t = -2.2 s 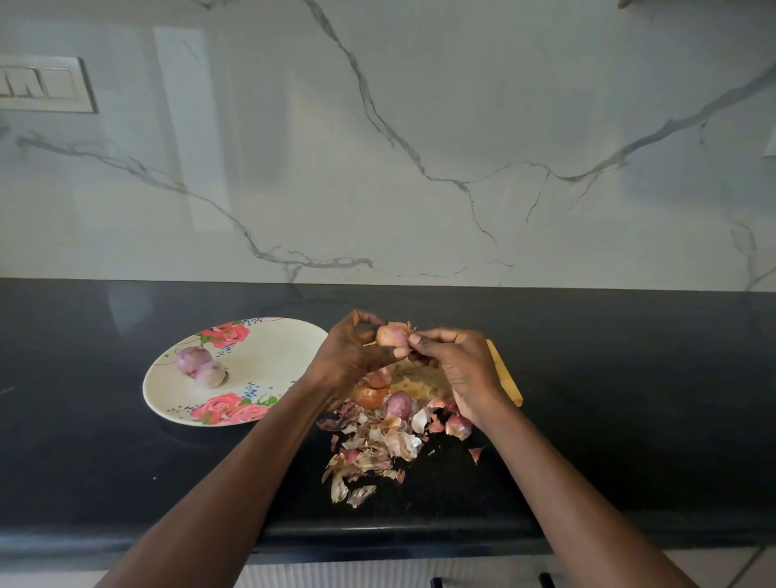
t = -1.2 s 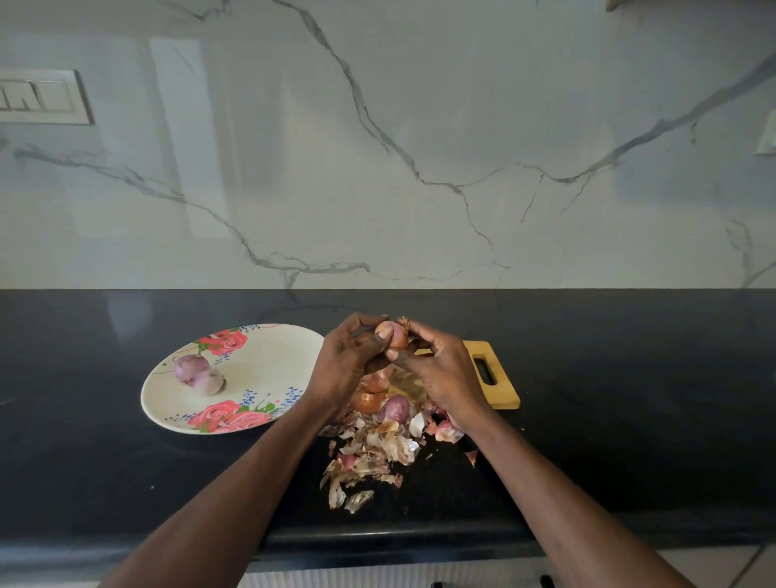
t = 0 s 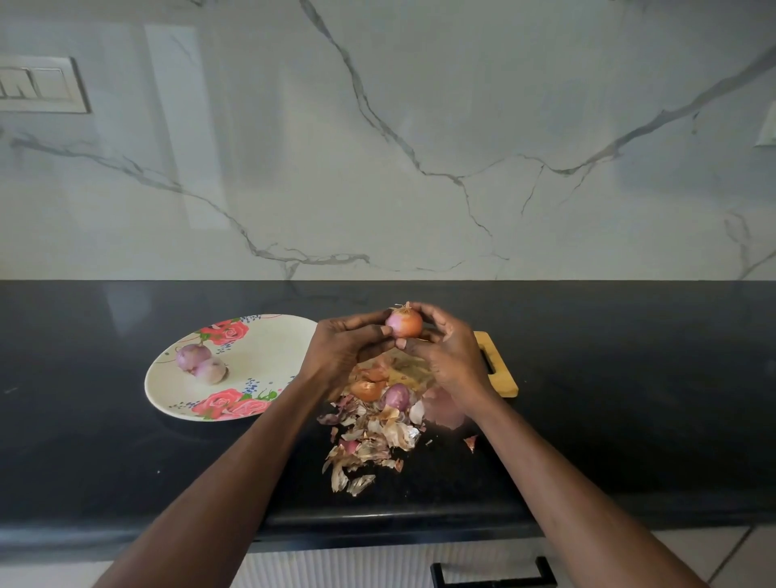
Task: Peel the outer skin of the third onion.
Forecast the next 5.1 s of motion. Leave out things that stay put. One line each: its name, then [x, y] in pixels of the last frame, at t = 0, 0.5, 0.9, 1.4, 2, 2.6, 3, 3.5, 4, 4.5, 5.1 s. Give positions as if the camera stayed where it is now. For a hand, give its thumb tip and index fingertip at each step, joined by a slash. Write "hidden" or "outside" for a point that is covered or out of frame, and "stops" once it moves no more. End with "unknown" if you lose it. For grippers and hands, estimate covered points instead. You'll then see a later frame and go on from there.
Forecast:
left hand: [385, 333]/[391, 318] [382, 334]/[387, 339] [377, 330]/[384, 338] [368, 332]/[383, 327] [381, 340]/[389, 329] [370, 337]/[379, 330] [389, 334]/[395, 324] [373, 341]/[385, 326] [392, 342]/[391, 327] [386, 340]/[389, 333] [379, 347]/[382, 336]
right hand: [394, 346]/[407, 304] [394, 343]/[409, 306] [402, 333]/[413, 307] [412, 331]/[409, 313] [396, 349]/[400, 314] [409, 338]/[405, 320] [411, 341]/[401, 321] [407, 342]/[398, 317] [402, 345]/[409, 316] [395, 349]/[404, 318] [397, 345]/[409, 321]

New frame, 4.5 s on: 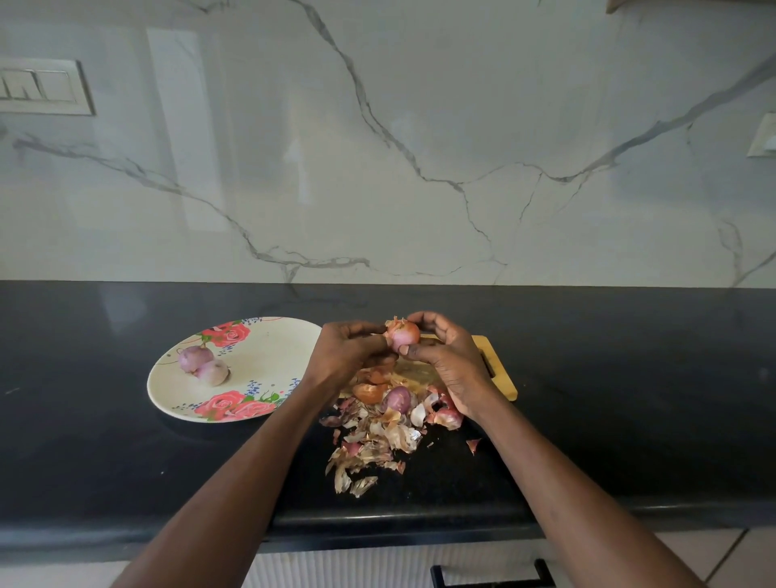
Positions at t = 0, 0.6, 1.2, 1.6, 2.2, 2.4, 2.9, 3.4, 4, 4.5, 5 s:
left hand: [388, 344]/[390, 336] [381, 350]/[384, 340] [379, 335]/[387, 326] [383, 344]/[393, 331] [372, 341]/[387, 328] [382, 338]/[386, 328] [382, 337]/[388, 330] [377, 334]/[386, 330] [384, 341]/[388, 332] stops
right hand: [397, 352]/[405, 322] [399, 348]/[410, 325] [409, 339]/[403, 326] [402, 346]/[402, 323] [405, 347]/[404, 323] [408, 344]/[403, 325] [405, 347]/[399, 326] [399, 355]/[404, 330] [398, 360]/[401, 329] [387, 355]/[399, 324] [390, 354]/[400, 325]

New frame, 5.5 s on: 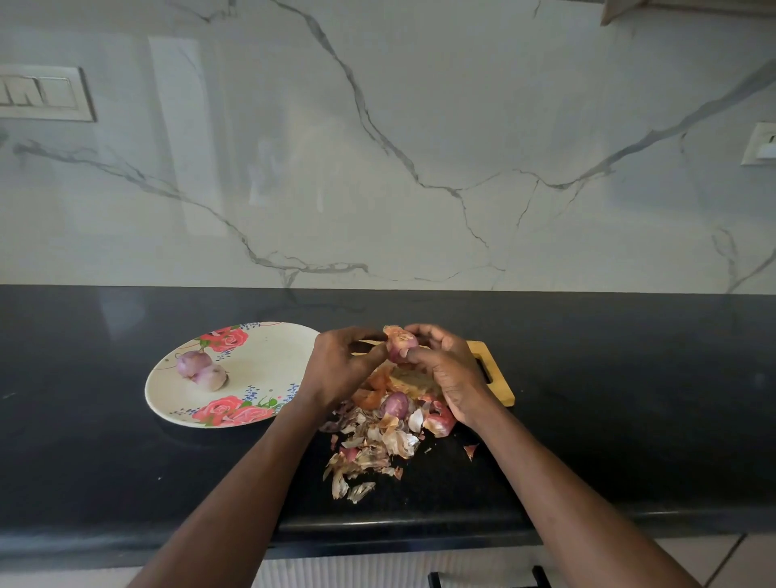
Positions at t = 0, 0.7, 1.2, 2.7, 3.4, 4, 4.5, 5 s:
left hand: [385, 342]/[386, 334] [382, 347]/[384, 339] [385, 345]/[384, 343] [362, 333]/[373, 338] [358, 325]/[360, 349] [377, 349]/[387, 341] [375, 352]/[382, 349] [374, 354]/[380, 353]

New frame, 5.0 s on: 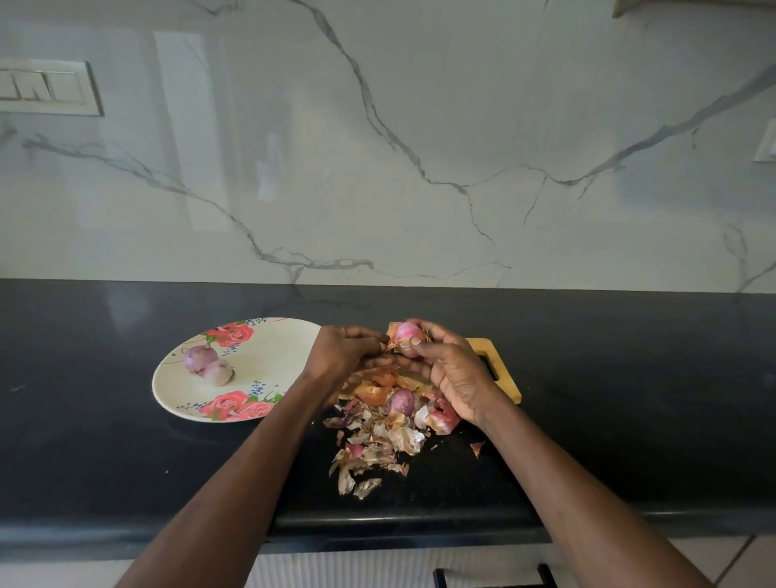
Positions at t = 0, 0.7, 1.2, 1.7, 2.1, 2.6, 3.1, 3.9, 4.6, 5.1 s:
left hand: [380, 350]/[386, 350] [381, 335]/[389, 337] [395, 356]/[397, 323] [392, 341]/[394, 322] [392, 335]/[393, 327] [399, 353]/[400, 327] [392, 351]/[397, 329] [396, 341]/[400, 333] [389, 339]/[394, 337] [369, 339]/[378, 331]
right hand: [408, 348]/[403, 326] [407, 344]/[414, 326] [410, 340]/[409, 326] [405, 342]/[410, 321] [408, 336]/[408, 328] [423, 326]/[411, 330] [410, 329]/[399, 337] [409, 337]/[415, 333] stops

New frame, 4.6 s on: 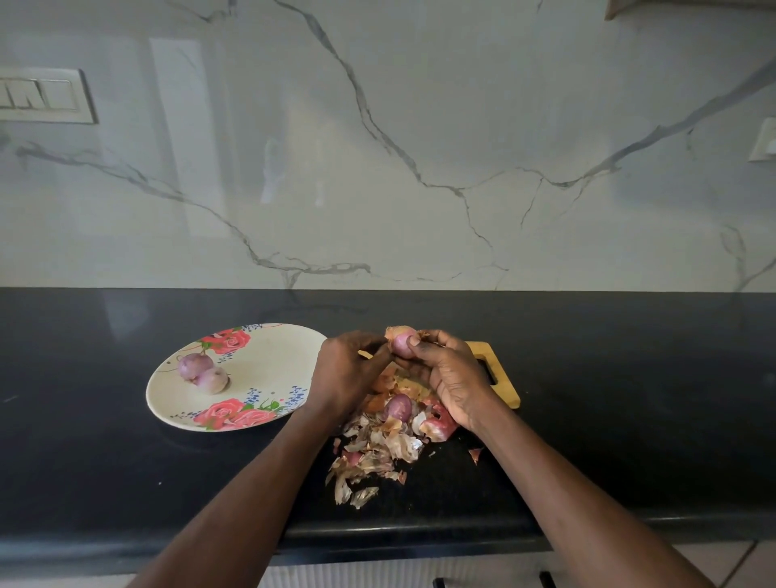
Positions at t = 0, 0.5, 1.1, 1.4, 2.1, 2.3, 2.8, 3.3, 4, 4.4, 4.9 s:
small red onion: [405, 342] [406, 342] [403, 344] [402, 343] [398, 345] [398, 345] [393, 347] [399, 352] [389, 337] [395, 347] [401, 354]
left hand: [385, 344]/[391, 342] [366, 345]/[375, 336] [381, 350]/[390, 337] [391, 342]/[393, 334] [396, 355]/[396, 334] [396, 350]/[400, 337] [397, 352]/[401, 335] [399, 348]/[397, 344] [382, 340]/[389, 323] [393, 345]/[402, 340] [400, 352]/[408, 344]
right hand: [405, 344]/[406, 339] [407, 344]/[402, 333] [400, 356]/[402, 325] [395, 358]/[405, 327] [413, 343]/[407, 330] [416, 339]/[408, 332] [405, 347]/[406, 333] [415, 339]/[411, 344] [415, 351]/[411, 328] [409, 343]/[406, 335] [420, 335]/[411, 338]

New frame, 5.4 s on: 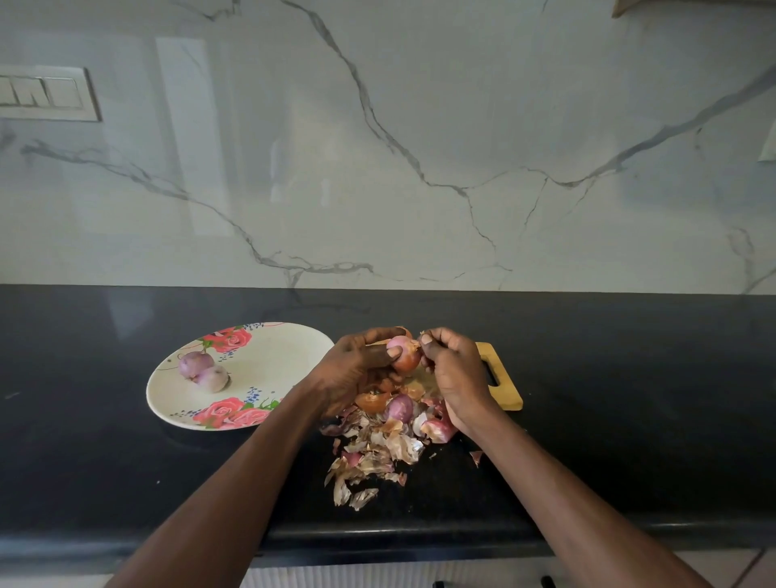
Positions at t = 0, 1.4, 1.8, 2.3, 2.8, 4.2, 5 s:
right hand: [422, 339]/[412, 349] [418, 345]/[414, 349] [423, 340]/[417, 342] [428, 337]/[419, 341] [408, 341]/[412, 332] [437, 334]/[432, 340] [406, 350]/[405, 362]

